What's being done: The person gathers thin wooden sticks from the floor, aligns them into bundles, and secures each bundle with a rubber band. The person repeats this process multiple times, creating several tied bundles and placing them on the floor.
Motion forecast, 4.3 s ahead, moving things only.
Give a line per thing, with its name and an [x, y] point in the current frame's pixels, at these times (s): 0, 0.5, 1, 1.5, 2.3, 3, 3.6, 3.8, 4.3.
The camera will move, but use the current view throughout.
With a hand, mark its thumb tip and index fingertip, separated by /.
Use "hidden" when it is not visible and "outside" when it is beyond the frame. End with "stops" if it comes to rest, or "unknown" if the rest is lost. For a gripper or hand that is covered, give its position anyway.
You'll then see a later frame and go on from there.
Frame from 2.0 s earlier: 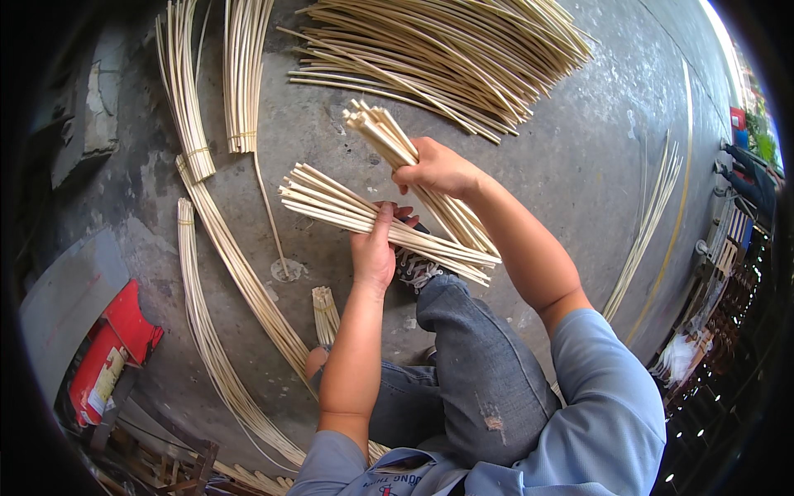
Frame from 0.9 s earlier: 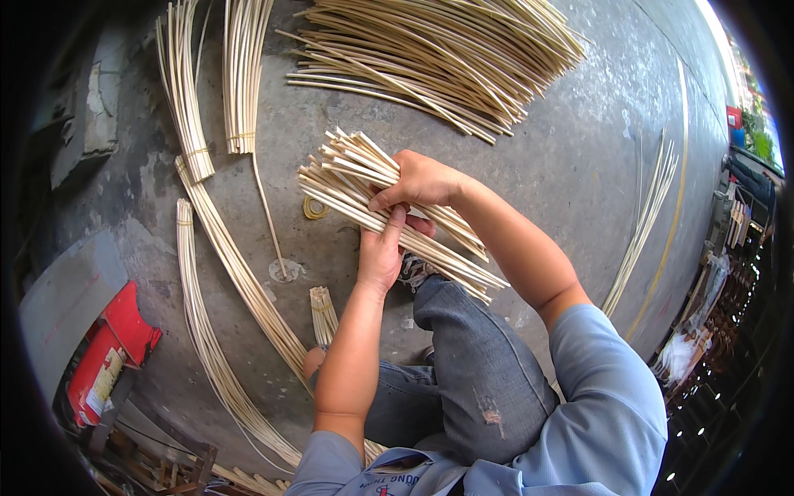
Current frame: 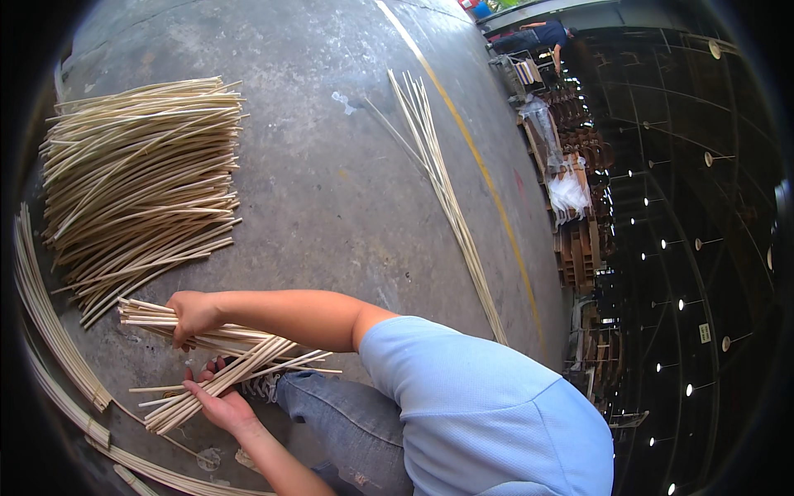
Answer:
bundle of thin wooden sticks: [230, 347] [236, 342] [191, 364] [198, 366] [199, 366] [205, 363] [207, 345] [204, 360] [205, 351]
left hand: [184, 382]/[189, 365] [184, 381]/[191, 367] [193, 373]/[197, 355] [212, 358]/[211, 345] [215, 357]/[219, 344] [219, 357]/[226, 341] [223, 356]/[243, 343] [229, 353]/[251, 344] [227, 353]/[250, 343]
right hand: [178, 348]/[177, 342] [185, 345]/[182, 337] [191, 348]/[192, 342] [198, 366]/[199, 355] [206, 365]/[206, 356] [209, 370]/[206, 362] [202, 345]/[199, 339] [211, 368]/[207, 362] [201, 349]/[196, 343]

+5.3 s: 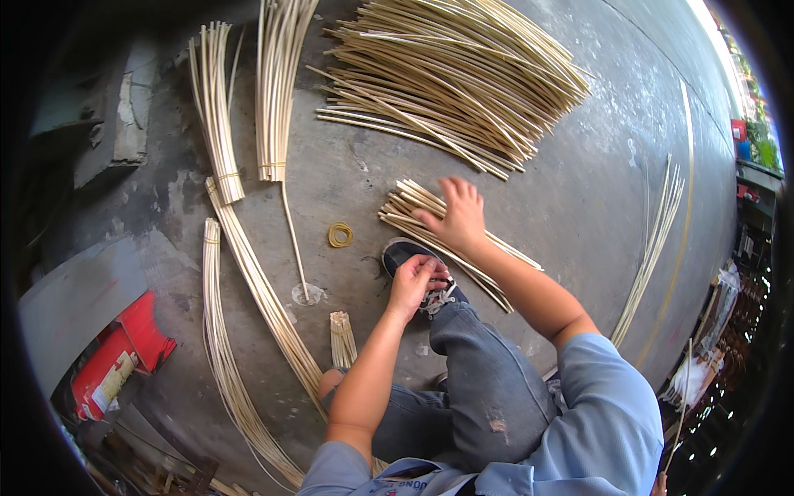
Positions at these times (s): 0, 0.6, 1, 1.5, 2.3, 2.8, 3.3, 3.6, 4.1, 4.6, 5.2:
bundle of thin wooden sticks: [457, 242] [473, 242] [471, 251] stops
bundle of thin wooden sticks: hidden hidden hidden [440, 111] [441, 110] [457, 126] [442, 168] [437, 182] [387, 215] [401, 223] [406, 238]
left hand: [436, 258]/[441, 262] [471, 240]/[475, 224] [459, 242]/[458, 231] [460, 215]/[457, 206] [442, 192]/[445, 187] [433, 133]/[445, 134] [444, 140]/[446, 142] [447, 158]/[447, 162] [415, 213]/[399, 197] [438, 229]/[428, 210] [433, 248]/[425, 232]
right hand: [424, 213]/[443, 174] [442, 148]/[463, 96] [457, 129]/[458, 108] [456, 131]/[457, 112] [451, 135]/[455, 115] [454, 138]/[449, 150] [442, 124]/[456, 158] [445, 74]/[427, 100] [414, 108]/[414, 128] [386, 212]/[400, 207] [418, 196]/[418, 203]

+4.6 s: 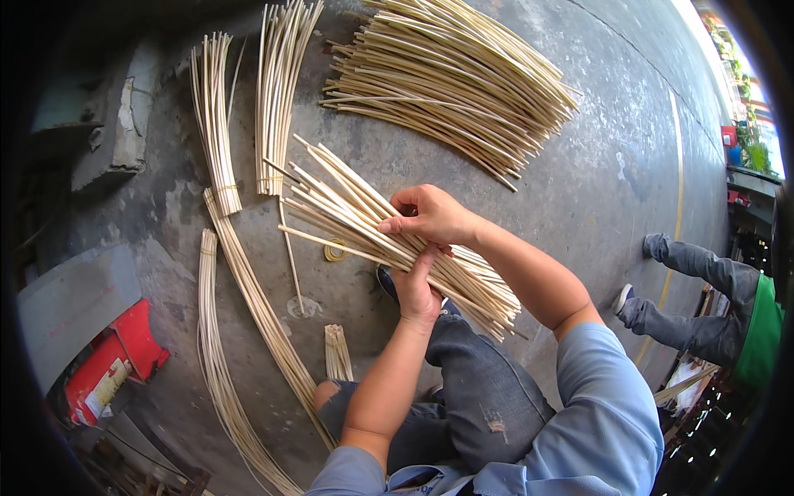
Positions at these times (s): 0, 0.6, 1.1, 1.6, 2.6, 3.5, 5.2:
bundle of thin wooden sticks: [395, 238] [400, 253] [408, 254] [406, 258] [405, 262] [406, 252] [408, 253]
left hand: [431, 244]/[421, 226] [425, 263]/[417, 247] [434, 262]/[430, 249] [429, 264]/[423, 247] [423, 262]/[420, 248] [424, 261]/[422, 243] [424, 263]/[424, 241]
right hand: [381, 228]/[394, 222] [411, 212]/[411, 219] [406, 247]/[415, 242] [419, 223]/[420, 226] [421, 222]/[421, 229] [409, 251]/[412, 250] [410, 261]/[414, 255]

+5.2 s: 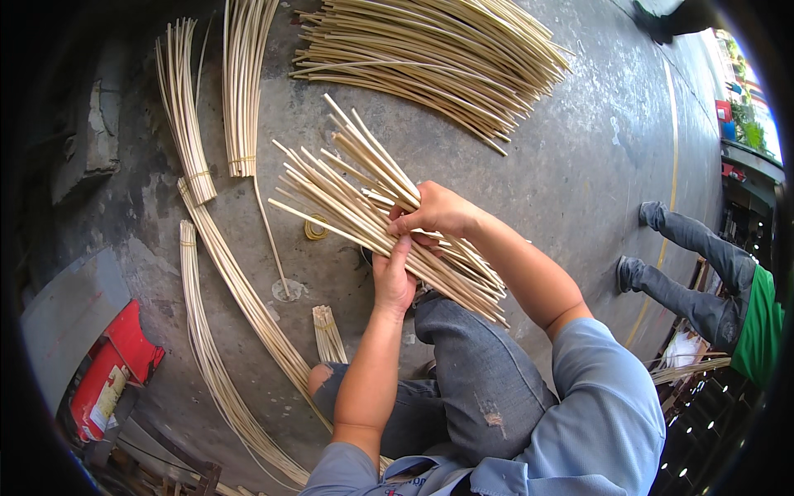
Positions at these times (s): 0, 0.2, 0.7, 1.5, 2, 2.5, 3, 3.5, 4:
bundle of thin wooden sticks: [457, 248] [457, 248] [457, 248] [457, 248] [457, 248] [457, 248] [457, 248] [457, 248] [441, 223]
bundle of thin wooden sticks: [388, 223] [390, 224] [394, 220] [394, 219] [394, 219] [392, 220] [387, 220] [369, 250] [367, 255]
right hand: [391, 232]/[395, 225] [394, 233]/[399, 226] [392, 224]/[391, 217] [391, 222]/[389, 213] [390, 221]/[387, 211] [388, 222]/[385, 210] [370, 221]/[372, 217] [359, 218]/[368, 209] [442, 242]/[441, 201]

